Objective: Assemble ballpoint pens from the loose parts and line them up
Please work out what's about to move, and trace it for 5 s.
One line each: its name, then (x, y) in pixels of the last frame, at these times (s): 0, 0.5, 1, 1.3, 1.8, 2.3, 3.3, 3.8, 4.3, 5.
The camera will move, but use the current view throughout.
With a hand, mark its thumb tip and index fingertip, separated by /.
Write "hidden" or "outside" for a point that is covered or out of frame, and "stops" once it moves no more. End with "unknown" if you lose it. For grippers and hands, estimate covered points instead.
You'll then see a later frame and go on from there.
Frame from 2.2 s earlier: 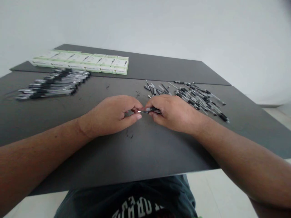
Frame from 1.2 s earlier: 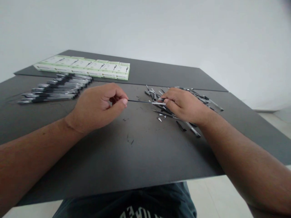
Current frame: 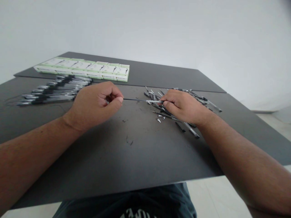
clear pen barrel with black grip: (158, 102) (158, 102) (158, 102) (158, 102) (159, 108) (151, 114) (148, 116) stops
thin black ink refill: (129, 99) (129, 99) (129, 99) (130, 99) (137, 107) (139, 114) hidden hidden hidden hidden
left hand: (121, 99)/(119, 101) (121, 99)/(119, 100) (122, 99)/(119, 100) (122, 100)/(120, 101) (129, 108)/(129, 108) (137, 119)/(141, 111) (133, 117)/(134, 118) stops
right hand: (164, 103)/(159, 105) (164, 103)/(159, 105) (164, 103)/(159, 106) (164, 104)/(159, 106) (159, 110)/(153, 106) (152, 117)/(145, 114) (154, 119)/(151, 116) (152, 117)/(149, 113) (151, 118)/(152, 116) (150, 118)/(150, 118)

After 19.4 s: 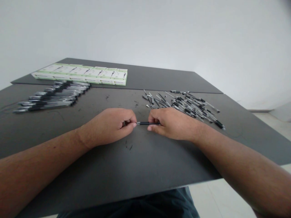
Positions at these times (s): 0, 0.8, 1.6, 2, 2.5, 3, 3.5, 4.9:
clear pen barrel with black grip: (147, 123) (146, 123) (147, 123) (146, 124) (147, 124) (146, 124) (147, 124) (154, 105)
left hand: (133, 124)/(132, 126) (133, 124)/(132, 126) (133, 124)/(132, 126) (133, 125)/(132, 127) (133, 125)/(132, 127) (133, 125)/(132, 126) (133, 125)/(132, 127) (128, 114)/(129, 113)
right hand: (148, 128)/(151, 126) (148, 125)/(151, 128) (148, 127)/(151, 126) (148, 126)/(152, 128) (148, 127)/(150, 127) (148, 126)/(151, 128) (148, 128)/(149, 126) (155, 108)/(156, 112)

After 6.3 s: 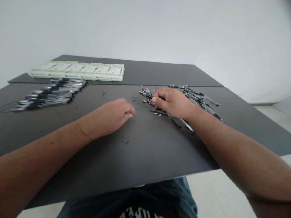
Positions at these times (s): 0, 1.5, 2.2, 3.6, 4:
clear pen barrel with black grip: (151, 99) (146, 109) stops
left hand: (131, 114)/(132, 116) (138, 107)/(136, 108) (139, 109)/(137, 109) (139, 111)/(136, 112) (139, 112)/(136, 112)
right hand: (152, 100)/(155, 104) (147, 111)/(149, 113) (147, 111)/(149, 114) (148, 112)/(151, 115) (148, 112)/(151, 115)

